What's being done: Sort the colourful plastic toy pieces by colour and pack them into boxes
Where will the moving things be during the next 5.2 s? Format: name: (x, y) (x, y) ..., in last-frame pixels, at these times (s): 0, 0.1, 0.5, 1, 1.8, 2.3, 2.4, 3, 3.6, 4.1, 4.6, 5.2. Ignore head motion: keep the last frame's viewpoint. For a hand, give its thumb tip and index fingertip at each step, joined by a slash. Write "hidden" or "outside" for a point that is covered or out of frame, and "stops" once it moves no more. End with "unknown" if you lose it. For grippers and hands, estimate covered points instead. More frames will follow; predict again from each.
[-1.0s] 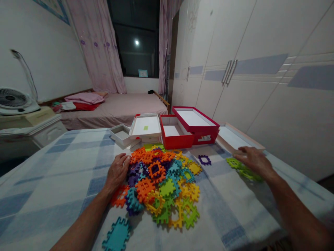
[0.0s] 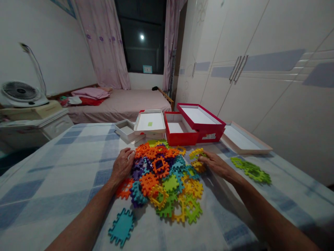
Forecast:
teal frame piece: (192, 173) (192, 173) (195, 181) (200, 194) (203, 196) stops
green lattice piece: hidden hidden (190, 169) (190, 170) (202, 165) (236, 162) (236, 162) (236, 162) (236, 162) (236, 162) (236, 162) hidden
stack of green toy pieces: (171, 184) (171, 184) (171, 184) (171, 184) (171, 184) (171, 184) (171, 184) (168, 182) (172, 194) (167, 199) (169, 184) (242, 161)
right hand: (199, 156)/(196, 158) (197, 156)/(194, 159) (193, 164)/(196, 167) (194, 170)/(196, 173) (207, 162)/(205, 158) (248, 152)/(248, 150) (233, 155)/(232, 151) (173, 185)/(167, 178) (177, 180)/(173, 182) (169, 214)/(164, 188) (177, 181)/(170, 175) (250, 154)/(252, 150)

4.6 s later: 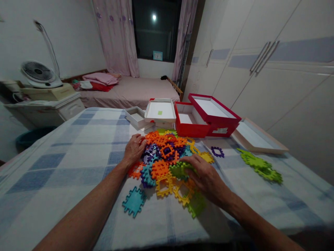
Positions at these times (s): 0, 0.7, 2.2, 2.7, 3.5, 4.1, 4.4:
stack of green toy pieces: (181, 170) (256, 159) (253, 160) stops
bunch of green toy pieces: hidden hidden hidden (164, 132) (172, 135) (168, 134) (182, 131)
right hand: (188, 169)/(181, 162) (266, 153)/(269, 149) (173, 142)/(171, 144) (170, 135)/(169, 137) (171, 133)/(171, 135) (168, 135)/(166, 130) (183, 128)/(181, 124)

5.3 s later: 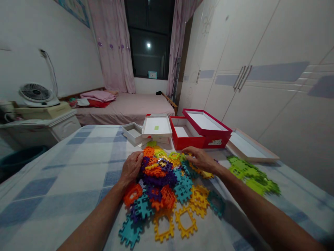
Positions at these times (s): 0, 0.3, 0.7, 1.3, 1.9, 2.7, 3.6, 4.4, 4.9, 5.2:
bunch of lime green toy pieces: (152, 144) (152, 144) (152, 144) (152, 144) (150, 145) (142, 147) (196, 163) (244, 163) (244, 166) (244, 166)
right hand: (188, 157)/(183, 152) (173, 159)/(173, 153) (167, 152)/(166, 145) (167, 156)/(167, 153) (152, 145)/(154, 144) (144, 148)/(144, 145) (200, 161)/(199, 155) (248, 158)/(246, 155) (184, 162)/(186, 156) (180, 160)/(180, 155)

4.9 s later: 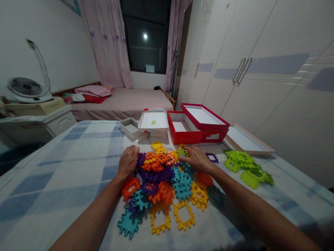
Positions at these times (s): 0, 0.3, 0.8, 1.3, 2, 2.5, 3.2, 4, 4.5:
small green toy piece: (182, 151) (176, 151) (215, 138) (244, 156) hidden hidden hidden hidden hidden
bunch of yellow toy pieces: hidden hidden (194, 161) (194, 161) (211, 156) (203, 164) (215, 160) (197, 154) (203, 197)
solid orange square piece: (205, 179) (205, 179) (205, 179) (205, 179) (205, 179) (205, 179) (205, 179) (185, 154) (158, 164)
right hand: (181, 156)/(184, 150) (177, 154)/(177, 149) (216, 141)/(215, 140) (219, 158)/(217, 153) (212, 153)/(207, 155) (204, 167)/(203, 165) (211, 162)/(208, 161) (192, 153)/(189, 153) (202, 198)/(203, 195)

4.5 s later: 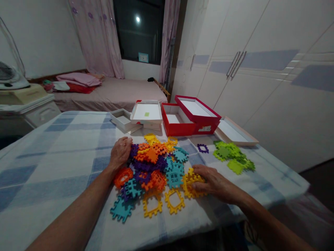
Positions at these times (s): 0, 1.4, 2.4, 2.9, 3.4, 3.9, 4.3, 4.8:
bunch of yellow toy pieces: (194, 183) (259, 160) stops
yellow window piece: (190, 182) (190, 182) (187, 185) (193, 185) (173, 196) (148, 206) (148, 204) (153, 205)
yellow square frame piece: (174, 200) (174, 200) (174, 200) (174, 200) (173, 197) (149, 207) (148, 206) (152, 206)
right hand: (193, 184)/(194, 182) (264, 155)/(271, 155) (187, 179)/(187, 167) (190, 191)/(190, 179) (180, 206)/(171, 188) (150, 221)/(146, 196) (148, 217)/(149, 203) (147, 224)/(148, 199)

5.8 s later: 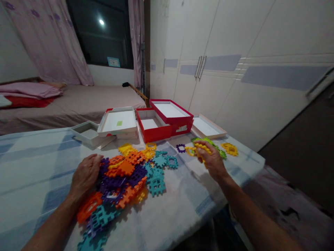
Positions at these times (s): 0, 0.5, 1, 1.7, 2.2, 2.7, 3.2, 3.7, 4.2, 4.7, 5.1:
purple square frame piece: (181, 148) (181, 148) (181, 148) (181, 148) (173, 146) (141, 166) stops
yellow window piece: (202, 149) (227, 140) (219, 143) stops
yellow square frame piece: (201, 151) (227, 143) (222, 145) stops
yellow arch frame piece: (195, 151) (227, 146) (217, 142) stops
small bunch of yellow toy pieces: (149, 151) (149, 151) (149, 151) (149, 151) (149, 151) (149, 151) (148, 152) (148, 148) (152, 147) (147, 155) (150, 145)
right hand: (199, 149)/(196, 144) (224, 139)/(223, 136) (182, 159)/(177, 147) (172, 159)/(170, 155) (170, 149)/(170, 142) (155, 157)/(153, 158) (148, 158)/(145, 148) (153, 151)/(149, 143) (153, 146)/(150, 146) (150, 154)/(146, 151) (149, 143)/(148, 145)

